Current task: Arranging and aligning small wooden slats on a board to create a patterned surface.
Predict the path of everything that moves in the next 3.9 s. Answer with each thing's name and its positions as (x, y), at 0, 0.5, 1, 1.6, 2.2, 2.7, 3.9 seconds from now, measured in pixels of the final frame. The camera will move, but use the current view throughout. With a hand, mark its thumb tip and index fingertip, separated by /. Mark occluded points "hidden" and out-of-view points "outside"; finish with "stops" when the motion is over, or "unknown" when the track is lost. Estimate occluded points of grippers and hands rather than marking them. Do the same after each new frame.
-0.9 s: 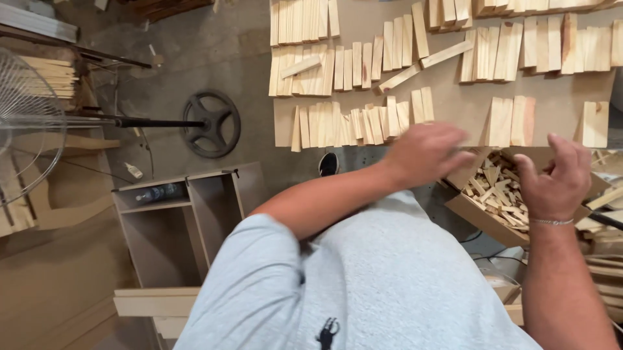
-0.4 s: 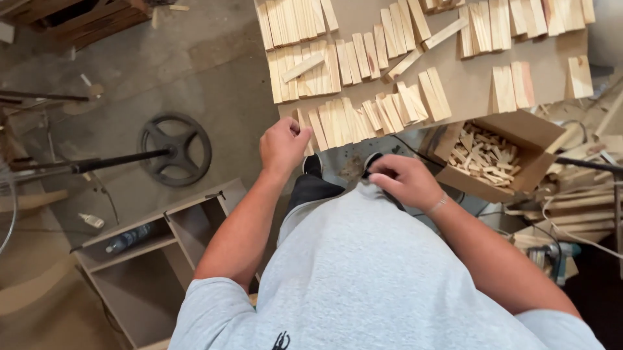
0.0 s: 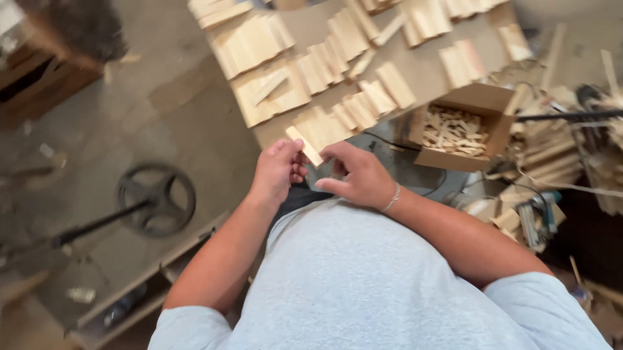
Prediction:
small pale wooden slat: (304, 146) (466, 86) (464, 70) (466, 66) (462, 66) (447, 69) (410, 79)
left hand: (300, 142)/(299, 150) (327, 137)/(329, 141) (341, 128)/(342, 132) (339, 131)/(341, 136) (303, 143)/(306, 151) (284, 154)/(286, 157) (282, 158)/(283, 159)
right hand: (317, 183)/(320, 157) (454, 107)/(467, 101) (445, 90)/(460, 95) (440, 88)/(462, 93) (441, 101)/(460, 85) (440, 94)/(446, 96) (416, 88)/(413, 82)

